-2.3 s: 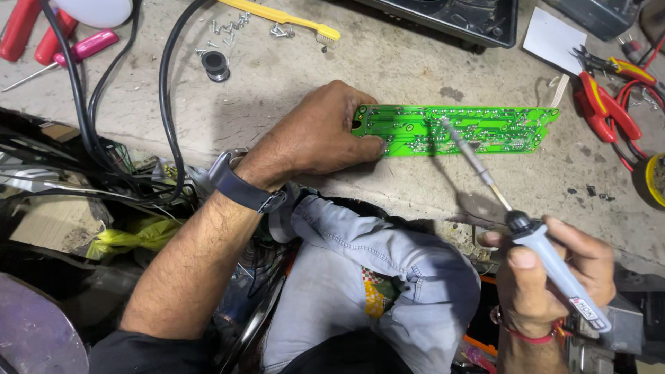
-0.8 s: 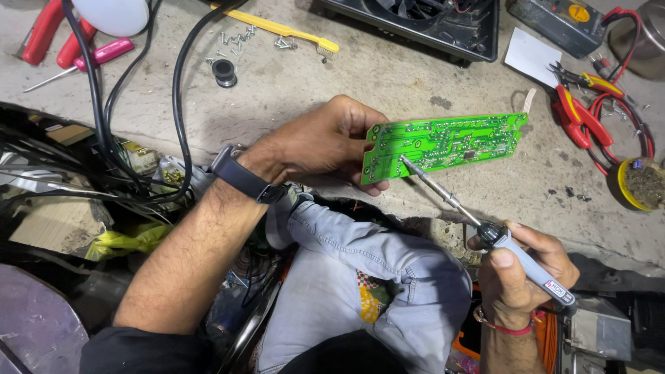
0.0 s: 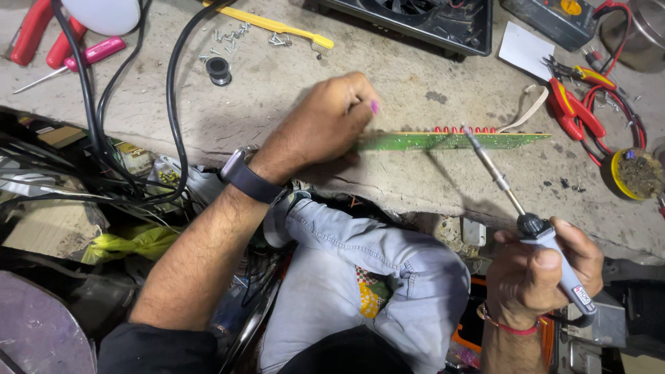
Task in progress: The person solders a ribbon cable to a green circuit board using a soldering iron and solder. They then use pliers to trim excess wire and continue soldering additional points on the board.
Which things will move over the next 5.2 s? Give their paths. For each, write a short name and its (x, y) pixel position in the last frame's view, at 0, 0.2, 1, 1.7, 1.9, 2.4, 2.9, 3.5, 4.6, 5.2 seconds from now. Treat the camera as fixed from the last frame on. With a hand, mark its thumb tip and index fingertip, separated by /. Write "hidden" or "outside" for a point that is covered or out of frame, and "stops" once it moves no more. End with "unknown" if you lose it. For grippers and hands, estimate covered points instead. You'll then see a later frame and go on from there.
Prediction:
green and yellow circuit board with ribbon cable: (452, 140) (424, 169) stops
gray soldering iron: (536, 233) (553, 251) outside outside outside (635, 305) stops
small red and yellow cutting pliers: (582, 74) (582, 74) (582, 74) (582, 74) (582, 74) (582, 74) (582, 74) (631, 69) (513, 333) (525, 352)
tiny component with wire leads: hidden hidden hidden hidden hidden (569, 194) (588, 165) (501, 184) (532, 283) (546, 302)
left hand: (373, 106)/(372, 107) (334, 72)/(329, 69) (558, 169)/(563, 169) (581, 169)/(583, 162) (542, 182)/(566, 180) (552, 198)/(548, 194) (582, 168)/(578, 161) (493, 194)/(494, 161) (514, 291)/(525, 277) (524, 310)/(540, 300)
right hand: (553, 255)/(557, 227) (570, 282)/(579, 253) outside outside outside (607, 301)/(581, 291) (600, 124)/(651, 95) (620, 87)/(642, 76) outside/(484, 328) outside/(491, 345)

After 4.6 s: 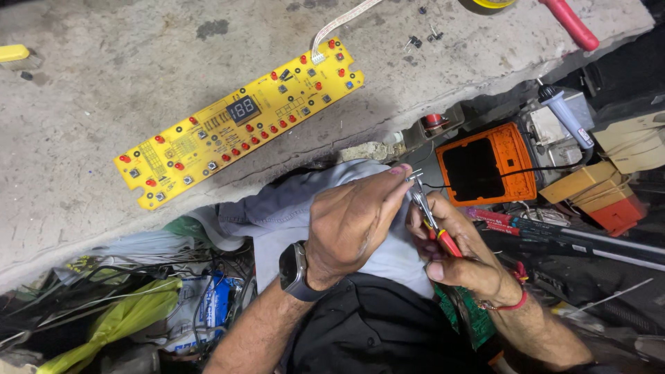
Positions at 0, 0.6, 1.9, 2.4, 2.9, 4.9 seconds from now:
small red and yellow cutting pliers: (432, 223) (456, 230) (466, 230) outside outside hidden
tiny component with wire leads: (412, 173) (444, 177) (455, 179) hidden hidden hidden
left hand: (405, 189)/(398, 176) (431, 195)/(435, 181) (441, 192)/(444, 178) (406, 123)/(422, 102) outside outside
right hand: (437, 273)/(415, 226) (454, 273)/(434, 232) (450, 261)/(440, 227) outside outside (500, 107)/(504, 101)

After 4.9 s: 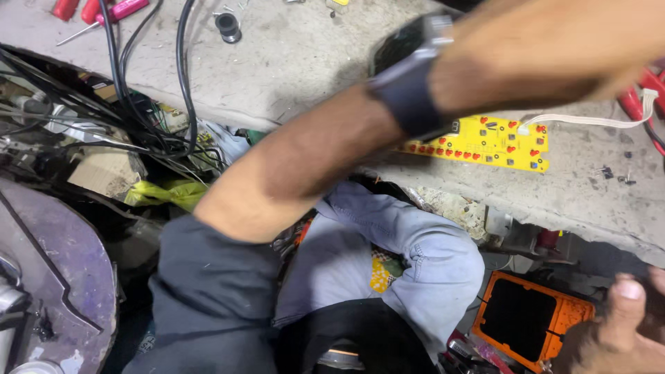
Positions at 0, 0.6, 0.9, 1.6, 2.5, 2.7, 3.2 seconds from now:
green and yellow circuit board with ribbon cable: (457, 142) (419, 127) stops
left hand: (621, 76)/(627, 72) (360, 107)/(357, 99) (365, 108)/(364, 102) (368, 109)/(371, 104) (367, 110)/(374, 111) stops
right hand: (622, 287)/(626, 285) (438, 150)/(459, 146) (432, 141)/(451, 137) (432, 151)/(451, 146) stops

